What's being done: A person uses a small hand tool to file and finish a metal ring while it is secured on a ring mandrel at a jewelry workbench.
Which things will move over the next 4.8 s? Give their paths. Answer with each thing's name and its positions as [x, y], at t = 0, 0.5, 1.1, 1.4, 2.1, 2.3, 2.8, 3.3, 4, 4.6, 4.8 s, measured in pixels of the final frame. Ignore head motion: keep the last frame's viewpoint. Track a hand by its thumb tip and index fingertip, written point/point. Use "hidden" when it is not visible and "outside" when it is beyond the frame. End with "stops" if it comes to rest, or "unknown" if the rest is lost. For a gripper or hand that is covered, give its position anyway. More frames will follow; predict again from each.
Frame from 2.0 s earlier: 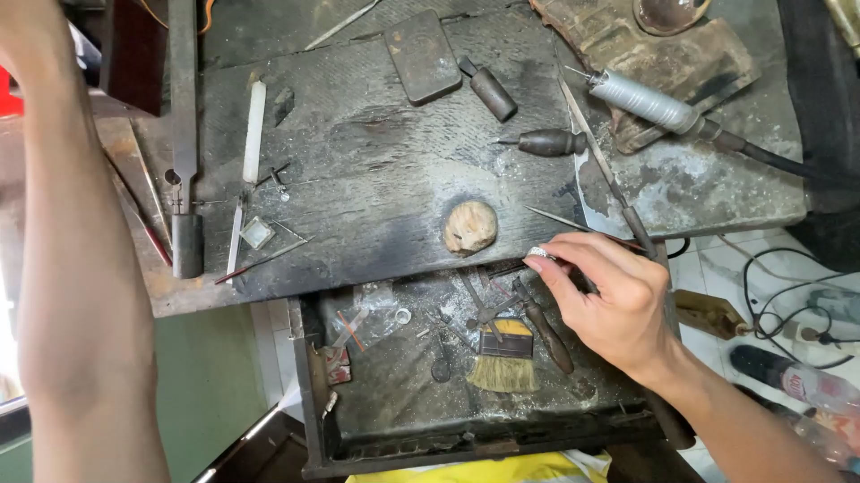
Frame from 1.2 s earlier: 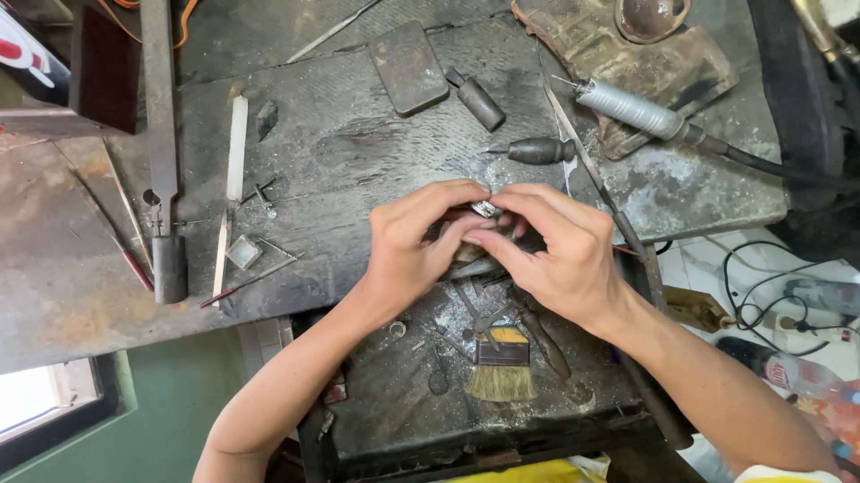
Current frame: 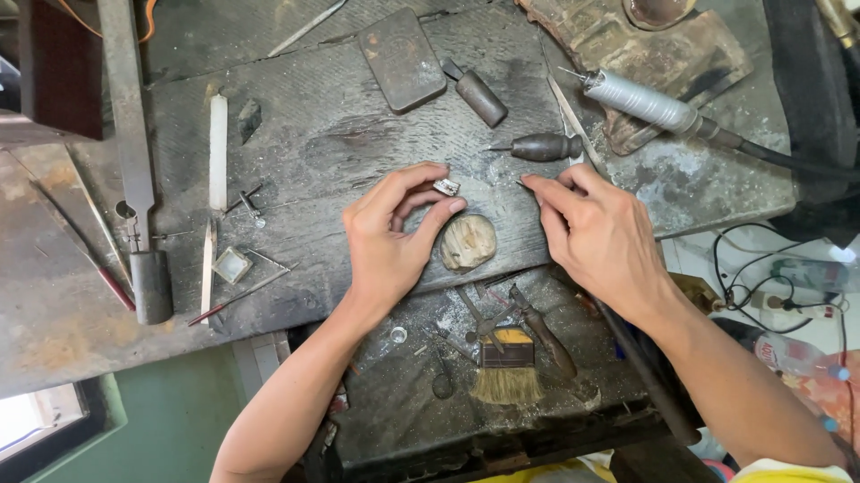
silver ring: [446, 186] [450, 190] [482, 210] [489, 220] stops
red-handled needle file: [521, 184] [518, 182] [525, 197] [529, 222] [508, 230] [503, 229] hidden hidden hidden [500, 231] [528, 193]
left hand: [458, 198]/[445, 172] [461, 201]/[449, 176] [488, 222]/[480, 198] [498, 233]/[497, 213] [495, 229]/[500, 223] stops
right hand: [548, 197]/[529, 190] [538, 192]/[526, 190] [542, 203]/[522, 197] [547, 223]/[525, 221] [530, 229]/[508, 224] [526, 231]/[503, 227] [523, 235]/[499, 231] [527, 239]/[501, 235] [525, 246]/[497, 238] [520, 231]/[500, 231] [547, 207]/[530, 199]

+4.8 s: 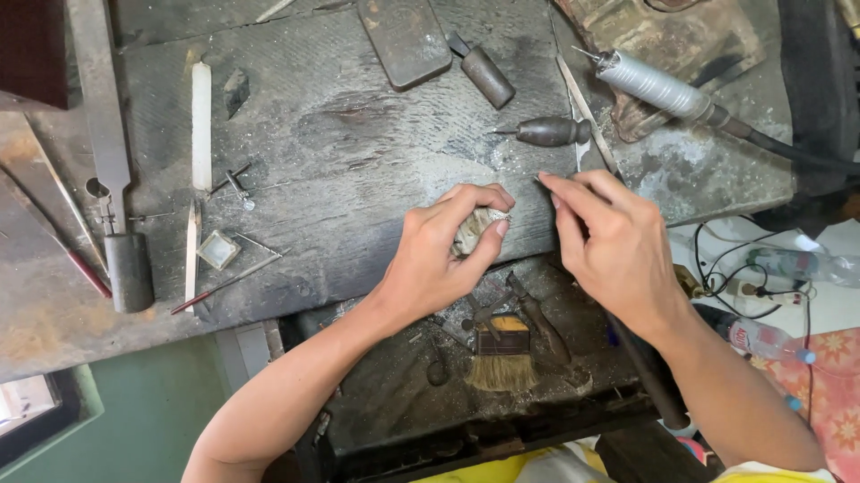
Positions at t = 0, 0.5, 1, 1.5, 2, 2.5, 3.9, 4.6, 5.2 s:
red-handled needle file: [539, 180] [527, 174] [533, 173] hidden hidden hidden [554, 163] [587, 197] [587, 197]
right hand: [557, 195]/[539, 186] [541, 181]/[531, 177] [547, 181]/[536, 176] [536, 230]/[513, 225] [531, 228]/[507, 224] [532, 233]/[504, 228] [571, 180]/[568, 171] [577, 183]/[578, 167] [597, 153]/[609, 133]

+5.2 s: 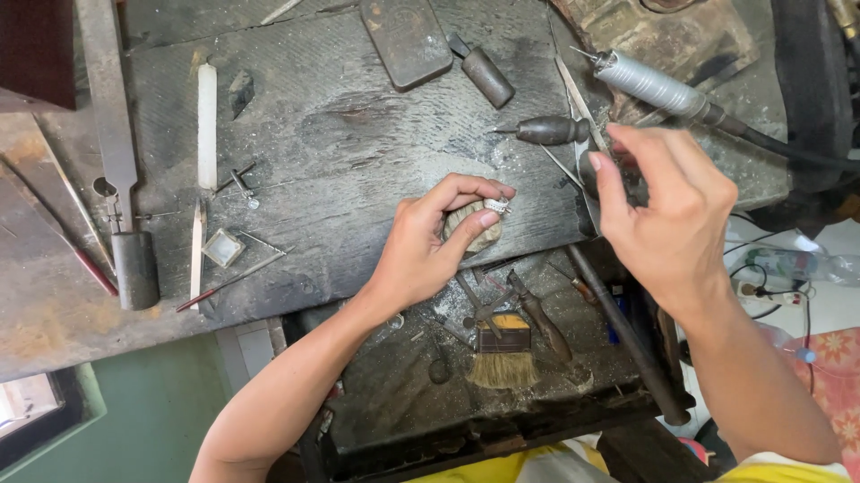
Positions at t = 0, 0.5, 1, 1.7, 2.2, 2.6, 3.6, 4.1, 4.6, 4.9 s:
silver ring: [496, 205] [486, 199] [462, 215] [452, 260] [467, 272] [498, 304] [496, 296] [486, 299] stops
tapered steel ring mandrel: [626, 335] [626, 335] [619, 378] [602, 429] [564, 395] [528, 363] [523, 346] [514, 369] [508, 354] [501, 350]
left hand: [495, 214]/[499, 196] [491, 215]/[486, 198] [469, 231]/[460, 222] [453, 278]/[460, 245] [458, 283]/[465, 230] [487, 317]/[493, 256] [484, 311]/[494, 270] [472, 308]/[494, 257] [475, 303]/[495, 264] [472, 311]/[491, 273]
right hand: [598, 150]/[609, 131] [597, 300]/[618, 295] [624, 397]/[626, 355] [627, 429]/[630, 397] [595, 413]/[600, 375] [551, 393]/[565, 336] [518, 367]/[528, 312] [522, 369]/[510, 320] [513, 357]/[503, 319] [507, 359]/[501, 324]

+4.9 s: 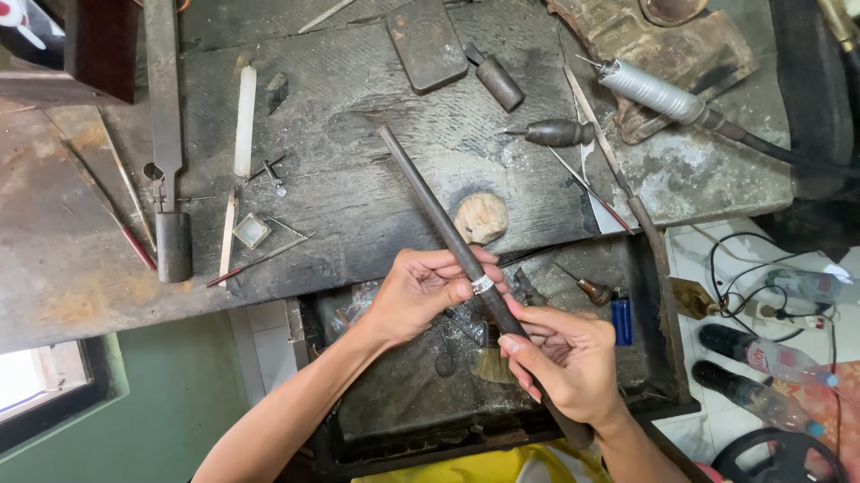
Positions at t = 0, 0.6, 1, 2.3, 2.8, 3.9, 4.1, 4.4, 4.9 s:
silver ring: [482, 283] [494, 267] [478, 253] [478, 241] [474, 238] [473, 239] [474, 238] [472, 237] [469, 252]
tapered steel ring mandrel: [485, 287] [494, 267] [478, 251] [482, 229] [477, 226] [478, 226] [479, 225] [478, 223] [470, 234]
small wooden-handled graver: [586, 286] [586, 286] [586, 286] [573, 292] [532, 279] [533, 277] [529, 279] [527, 273] [532, 333]
left hand: [473, 293]/[494, 262] [486, 290]/[504, 253] [473, 261]/[498, 248] [473, 249]/[465, 259] [468, 246]/[456, 254] [470, 248]/[459, 253] [472, 250]/[458, 251] [473, 248]/[455, 249] [459, 249]/[449, 264]
right hand: [506, 343]/[501, 309] [492, 330]/[509, 304] [461, 352]/[494, 306] [567, 295]/[552, 259] [513, 265]/[495, 243] [507, 266]/[496, 240] [496, 277]/[491, 237] [502, 260]/[488, 236] [476, 349]/[511, 331]

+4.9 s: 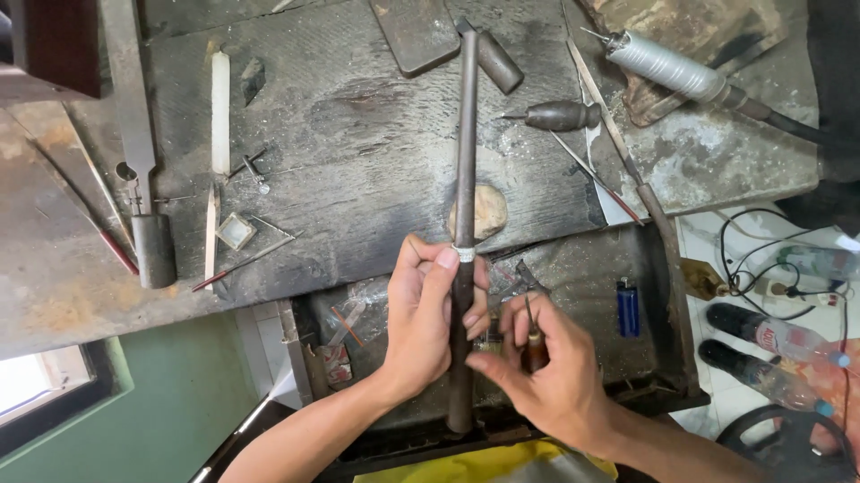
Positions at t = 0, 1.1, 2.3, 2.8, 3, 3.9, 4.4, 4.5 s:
silver ring: [464, 254] [454, 279] [467, 251] stops
tapered steel ring mandrel: [465, 233] [508, 259] [503, 166] [506, 161] [507, 159] [511, 159] stops
small wooden-handled graver: [533, 335] [614, 255] [535, 286] [525, 294] [527, 289] [522, 284] stops
left hand: [452, 251]/[443, 266] [448, 295]/[453, 267] [469, 264]/[473, 252] [464, 260]/[452, 234] [468, 259]/[461, 233] stops
right hand: [473, 356]/[510, 335] [596, 238]/[617, 232] [511, 277]/[502, 244] [501, 265]/[478, 256] [503, 262]/[479, 254] [500, 259]/[477, 256] [498, 258]/[479, 262] [497, 260]/[480, 267]

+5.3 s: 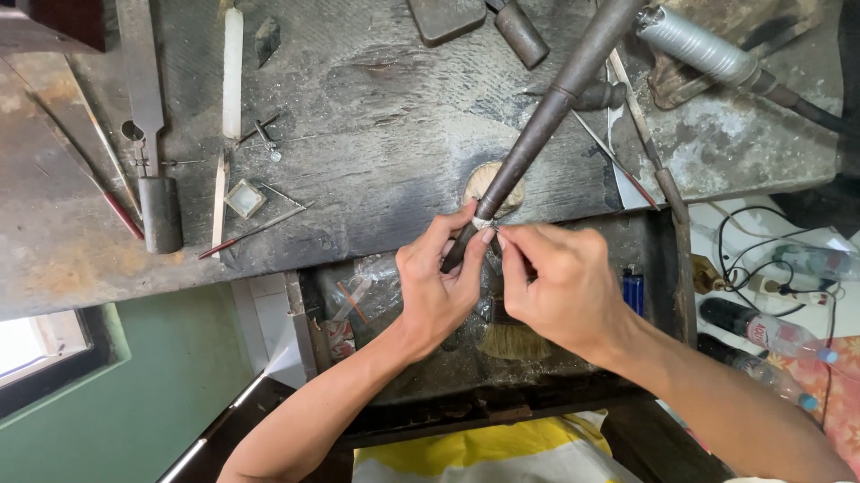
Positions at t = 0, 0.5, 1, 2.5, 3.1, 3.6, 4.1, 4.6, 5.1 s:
small wooden-handled graver: [499, 231] [496, 231] [496, 229] [536, 241] [497, 230] [494, 222] [541, 256] [534, 260] [534, 261]
right hand: [511, 230]/[502, 253] [506, 232]/[499, 255] [508, 232]/[502, 258] [509, 227]/[502, 242] [509, 228]/[500, 248] [509, 234]/[516, 262] [522, 237]/[502, 242] [517, 233]/[487, 227] [517, 233]/[486, 226]

